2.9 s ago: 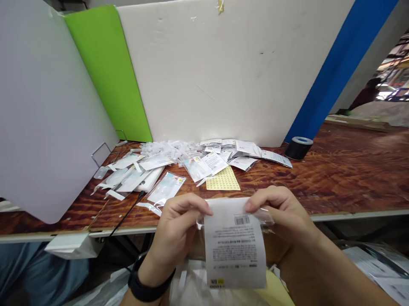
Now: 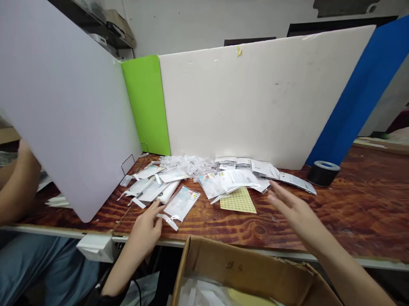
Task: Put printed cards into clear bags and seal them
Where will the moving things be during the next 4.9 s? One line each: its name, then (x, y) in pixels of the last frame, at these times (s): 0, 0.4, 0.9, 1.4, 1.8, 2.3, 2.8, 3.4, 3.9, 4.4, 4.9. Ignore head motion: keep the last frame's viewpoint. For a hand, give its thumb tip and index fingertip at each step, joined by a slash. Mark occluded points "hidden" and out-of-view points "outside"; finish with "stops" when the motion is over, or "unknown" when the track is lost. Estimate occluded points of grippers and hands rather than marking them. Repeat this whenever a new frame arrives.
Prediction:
clear bag with printed card: (181, 203) (184, 204) (250, 238) (256, 233) (248, 232) (277, 249) (275, 263) (266, 250) (272, 254) (242, 244) (245, 246)
white adhesive liner strip: (168, 220) (189, 212) (223, 199) (269, 181) (261, 185) (273, 202) (290, 226) (285, 224) (282, 223) outside hidden
left hand: (163, 218)/(170, 206) (174, 205)/(178, 204) (235, 175)/(241, 194) (245, 195)/(252, 198) (240, 198)/(244, 199) (266, 247)/(282, 219) (266, 241)/(272, 224) (259, 236)/(266, 211) (261, 241)/(263, 220) (239, 204)/(236, 205) (238, 205)/(235, 204)
right hand: (265, 194)/(266, 181) (242, 218)/(239, 197) (265, 241)/(272, 205) (264, 231)/(260, 198) (272, 223)/(266, 198) (287, 230)/(276, 219) (295, 226)/(286, 236) (277, 226)/(268, 224) (286, 219)/(280, 230) (249, 287)/(237, 293) (266, 215)/(262, 207)

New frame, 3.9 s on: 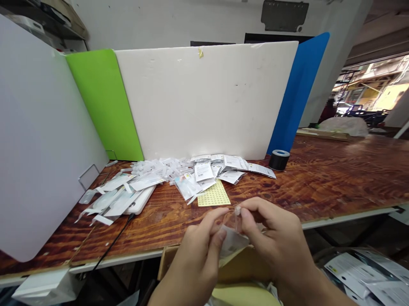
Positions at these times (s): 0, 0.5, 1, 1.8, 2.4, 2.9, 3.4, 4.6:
clear bag with printed card: (233, 241) (209, 238) (213, 239) (228, 259) (228, 257) (228, 247) (213, 253) (199, 172)
white adhesive liner strip: (238, 211) (215, 303) hidden hidden hidden hidden hidden hidden
white adhesive liner strip: hidden hidden hidden hidden hidden hidden (190, 198) (201, 199)
left hand: (226, 231)/(228, 211) (206, 201)/(205, 202) (205, 202)/(204, 201) (207, 225)/(206, 230) (203, 229)/(203, 217) (210, 219)/(211, 210) (207, 217)/(194, 213) (183, 196)/(191, 189)
right hand: (244, 207)/(239, 217) (217, 279)/(207, 288) (230, 205)/(228, 199) (257, 229)/(237, 233) (243, 222)/(238, 221) (224, 218)/(235, 209) (225, 221)/(224, 224) (227, 189)/(223, 182)

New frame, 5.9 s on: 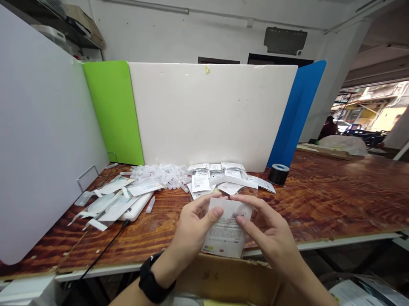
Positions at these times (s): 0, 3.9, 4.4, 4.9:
clear bag with printed card: (226, 227) hidden hidden (208, 241)
white adhesive liner strip: (235, 181) (268, 197) hidden hidden
right hand: (239, 215)/(233, 199) (307, 191)/(287, 196) (253, 243)/(254, 254) outside

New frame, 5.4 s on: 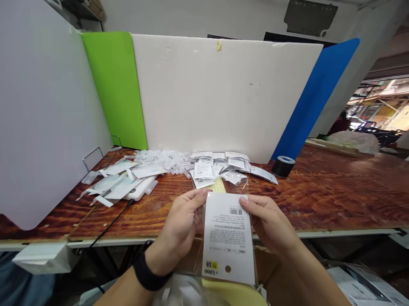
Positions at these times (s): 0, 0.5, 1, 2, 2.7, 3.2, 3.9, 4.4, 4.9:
clear bag with printed card: (228, 238) (230, 248) (227, 245) (234, 258) (224, 234) (215, 238) (210, 235) (211, 236) (227, 238)
left hand: (213, 191)/(215, 196) (212, 205)/(211, 194) (212, 206)/(212, 197) (207, 228)/(214, 240) (206, 208)/(204, 202) (208, 206)/(192, 203) (202, 203)/(193, 199) (209, 206)/(203, 202) (201, 203)/(204, 187)
right hand: (236, 198)/(225, 207) (246, 209)/(240, 201) (239, 208)/(228, 203) (270, 236)/(256, 244) (239, 208)/(239, 205) (224, 208)/(234, 208) (216, 207)/(215, 205) (211, 208)/(224, 211) (232, 204)/(231, 199)

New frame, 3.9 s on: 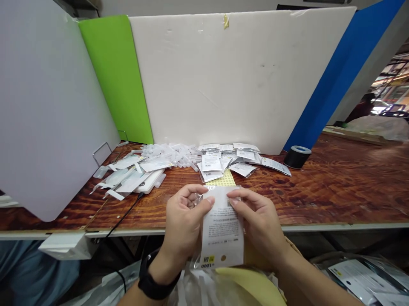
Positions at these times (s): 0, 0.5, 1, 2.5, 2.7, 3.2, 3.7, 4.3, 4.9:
clear bag with printed card: (222, 228) (224, 230) (242, 232) (239, 227) (232, 232) (226, 156) stops
clear bag with printed card: (131, 182) (131, 182) (131, 182) (131, 182) (131, 182) (133, 180) (215, 234) (239, 232) (231, 235)
white adhesive liner strip: (116, 195) (116, 195) (116, 195) (116, 195) (116, 195) (124, 190) (218, 184) (242, 172) (243, 190)
left hand: (214, 195)/(204, 192) (222, 199)/(215, 195) (213, 196)/(216, 179) (213, 193)/(228, 193) (191, 194)/(191, 182) (112, 188)/(123, 183) (212, 189)/(214, 204) (221, 186)/(227, 195) (230, 196)/(238, 195)
right hand: (229, 200)/(228, 197) (224, 201)/(237, 204) (248, 197)/(245, 192) (239, 194)/(229, 193) (228, 198)/(226, 202) (228, 182)/(224, 183) (225, 236)/(218, 203) (240, 216)/(241, 196) (258, 211)/(251, 200)

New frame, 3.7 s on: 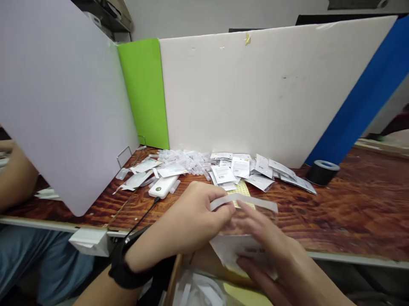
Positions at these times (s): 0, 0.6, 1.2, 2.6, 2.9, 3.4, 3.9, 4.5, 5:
clear bag with printed card: (240, 251) (265, 253) (255, 254) (245, 245) (274, 273) (288, 298) (293, 296) (264, 260) (255, 258)
white adhesive liner strip: (245, 200) (270, 189) (270, 208) hidden hidden hidden hidden hidden hidden
left hand: (238, 204)/(240, 219) (247, 202)/(251, 211) (253, 212)/(261, 212) (236, 199)/(235, 205) (248, 217)/(247, 206) (247, 240)/(255, 251) (260, 254)/(252, 251) (252, 223)/(233, 216) (244, 226)/(225, 221)
right hand: (248, 254)/(247, 220) (265, 235)/(266, 213) (286, 232)/(280, 221) (266, 216)/(261, 198) (285, 226)/(270, 212) (304, 251)/(295, 254) (300, 250)/(288, 240) (265, 225)/(264, 217) (254, 227)/(262, 222)

